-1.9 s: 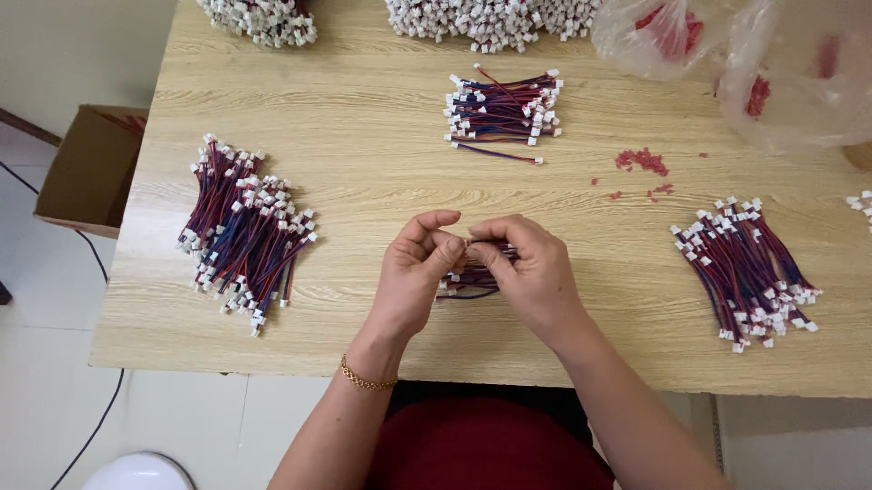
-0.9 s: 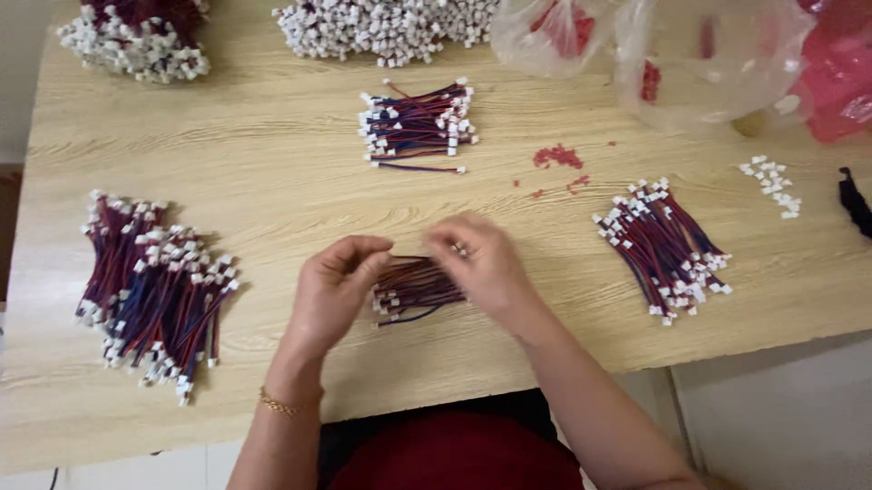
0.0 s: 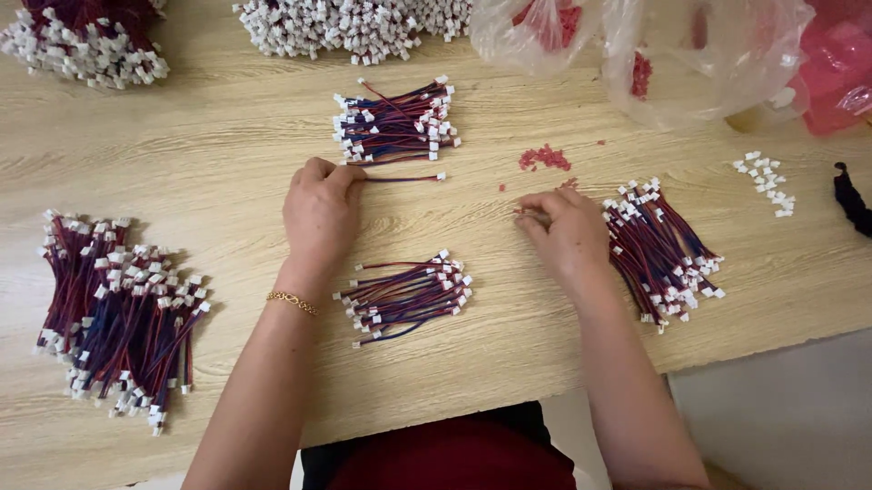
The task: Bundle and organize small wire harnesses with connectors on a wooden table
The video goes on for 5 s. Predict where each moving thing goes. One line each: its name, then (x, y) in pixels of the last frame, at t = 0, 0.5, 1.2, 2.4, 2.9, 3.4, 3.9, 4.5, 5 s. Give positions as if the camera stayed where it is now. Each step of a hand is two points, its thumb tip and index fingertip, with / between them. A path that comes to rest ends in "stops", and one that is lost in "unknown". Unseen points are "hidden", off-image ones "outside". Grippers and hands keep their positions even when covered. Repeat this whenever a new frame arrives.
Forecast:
red and blue wire harness with white connectors: (401, 178) (388, 180) (425, 268) (414, 282) (401, 267) (397, 262) (397, 262) (397, 262) hidden
red and blue wire harness with white connectors: hidden hidden (382, 167) (382, 167) (382, 167) (382, 167) (383, 168) (396, 248) (408, 257)
left hand: (358, 183)/(359, 177) (346, 192)/(342, 189) (357, 275)/(363, 263) (380, 292)/(371, 260) (379, 278)/(375, 255) (341, 185)/(329, 166) (344, 180)/(335, 176) (351, 259)/(355, 246) (361, 274)/(358, 257)
right hand: (524, 223)/(522, 203) (515, 209)/(525, 211) (375, 302)/(366, 291) (391, 300)/(384, 291) (412, 272)/(406, 263) (523, 212)/(535, 215) (516, 214)/(530, 211) (434, 262)/(433, 246) (371, 291)/(366, 282)

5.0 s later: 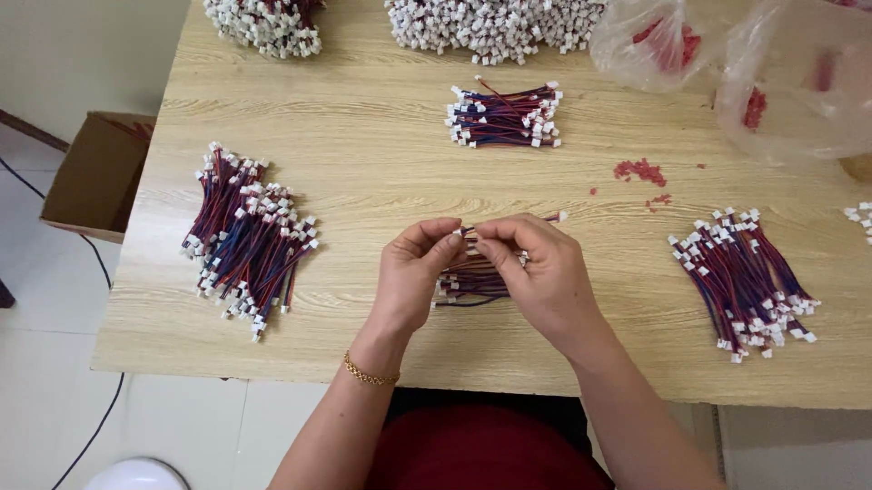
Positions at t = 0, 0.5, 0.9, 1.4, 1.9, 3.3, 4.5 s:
red and blue wire harness with white connectors: (510, 225) (497, 248) (499, 252) (497, 249) (507, 236) (483, 240) hidden
red and blue wire harness with white connectors: (503, 99) (503, 99) (503, 99) (503, 99) (503, 99) (496, 97) (527, 218)
left hand: (457, 239)/(456, 224) (463, 244)/(461, 230) (467, 247)/(466, 232) (471, 251)/(469, 236) (478, 247)/(480, 232) (468, 79)/(486, 72) (471, 236)/(472, 224)
right hand: (479, 242)/(477, 232) (478, 242)/(472, 239) (476, 248)/(478, 242) (483, 254)/(480, 243) (530, 239)/(527, 218) (572, 233)/(580, 221) (514, 262)/(522, 248)

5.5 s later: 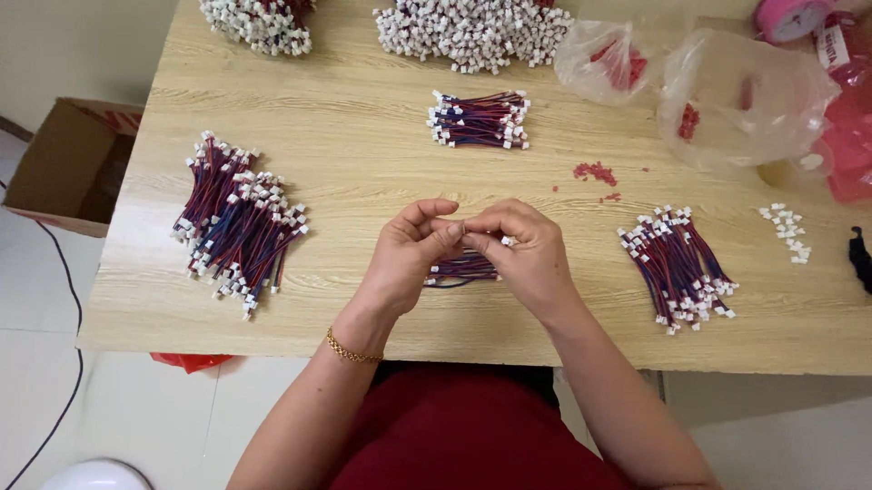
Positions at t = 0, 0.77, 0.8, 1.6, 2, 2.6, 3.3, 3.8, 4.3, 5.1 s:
red and blue wire harness with white connectors: (480, 234) (479, 222) (478, 221) (463, 226) (462, 227) (462, 227) (462, 227) hidden hidden hidden
red and blue wire harness with white connectors: hidden hidden hidden hidden hidden (480, 137) (463, 165) (475, 197) (479, 202) (484, 212)
left hand: (458, 227)/(451, 208) (461, 234)/(458, 213) (461, 235)/(457, 212) (431, 217)/(436, 213) (423, 193)/(426, 183) (447, 142)/(448, 133) (436, 162)/(428, 156) (452, 189)/(448, 178) (455, 189)/(452, 179) (459, 205)/(461, 190)
right hand: (460, 235)/(465, 223) (474, 235)/(472, 225) (476, 235)/(472, 225) (610, 214)/(614, 208) (595, 205)/(605, 207) (557, 186)/(566, 185) (479, 171)/(478, 159) (466, 187)/(460, 180) (462, 190)/(465, 181) (468, 208)/(466, 193)

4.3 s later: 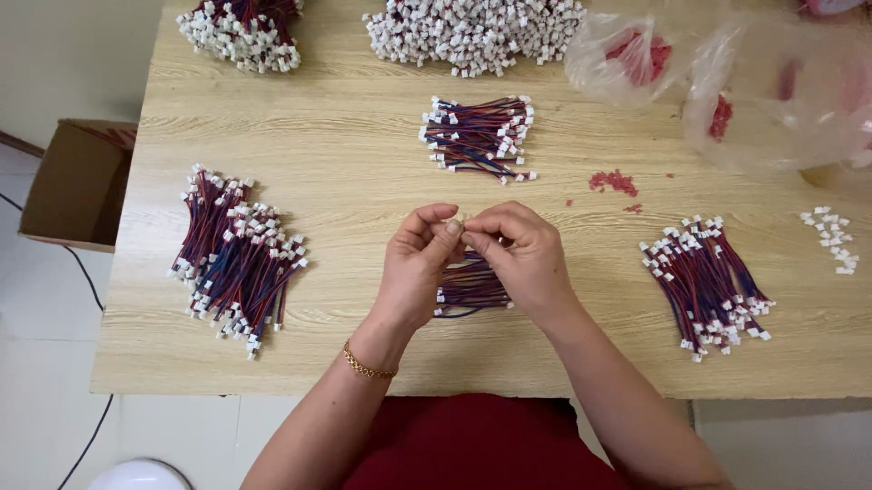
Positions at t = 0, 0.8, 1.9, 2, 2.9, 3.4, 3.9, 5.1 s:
red and blue wire harness with white connectors: hidden hidden (467, 129) (467, 128) (455, 173) (498, 225) (483, 240) (468, 235)
left hand: (455, 224)/(452, 211) (460, 242)/(462, 226) (425, 148)/(427, 126) (424, 145)/(427, 127) (419, 186)/(417, 179) (443, 220)/(449, 232) (452, 227)/(458, 243) (438, 225)/(439, 228)
right hand: (462, 232)/(465, 224) (470, 247)/(467, 231) (602, 208)/(608, 199) (575, 214)/(582, 204) (503, 235)/(508, 214) (460, 235)/(459, 228) (467, 241)/(464, 223) (500, 233)/(496, 218)

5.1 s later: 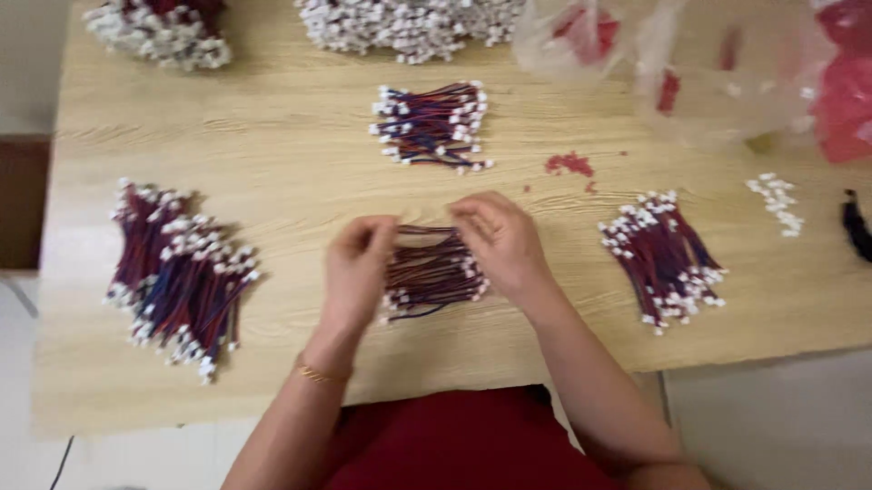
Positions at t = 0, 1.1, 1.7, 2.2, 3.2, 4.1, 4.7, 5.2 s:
red and blue wire harness with white connectors: hidden hidden (427, 139) (430, 141) (439, 192) (440, 240) (446, 237) (441, 246)
left hand: (392, 222)/(395, 224) (409, 168)/(402, 168) (390, 146)/(384, 138) (394, 150)/(387, 139) (394, 213)/(381, 184) (418, 244)/(399, 207) (419, 242)/(400, 204) (421, 253)/(407, 220)
right hand: (456, 224)/(450, 210) (584, 188)/(588, 186) (513, 216)/(514, 201) (499, 222)/(500, 209) (446, 227)/(438, 211) (419, 248)/(420, 238) (436, 241)/(432, 229) (428, 253)/(419, 238)

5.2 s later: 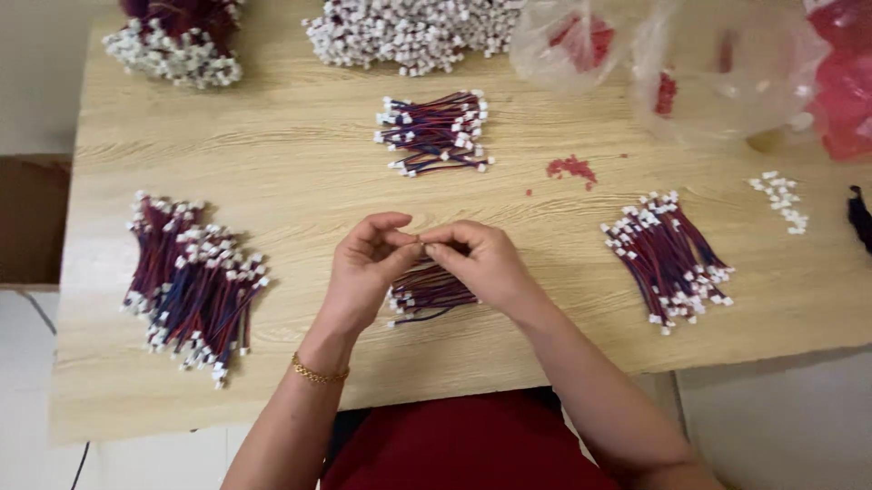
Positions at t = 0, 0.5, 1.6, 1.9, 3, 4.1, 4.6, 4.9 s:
red and blue wire harness with white connectors: (443, 245) (426, 232) (426, 232) (426, 232) (426, 232) hidden hidden hidden
red and blue wire harness with white connectors: (447, 166) (447, 166) (442, 171) (432, 178) (417, 202) (454, 227) (440, 246) (444, 246)
left hand: (422, 252)/(409, 220) (381, 220)/(379, 201) (409, 188)/(403, 178) (396, 187)/(393, 179) (387, 220)/(388, 210) (409, 237)/(402, 220) (415, 245)/(407, 225) (419, 249)/(411, 225)
right hand: (429, 252)/(420, 237) (546, 206)/(545, 194) (553, 180)/(564, 183) (555, 194)/(560, 197) (533, 219)/(535, 211) (430, 246)/(426, 229) (420, 248)/(417, 239) (424, 256)/(424, 241)

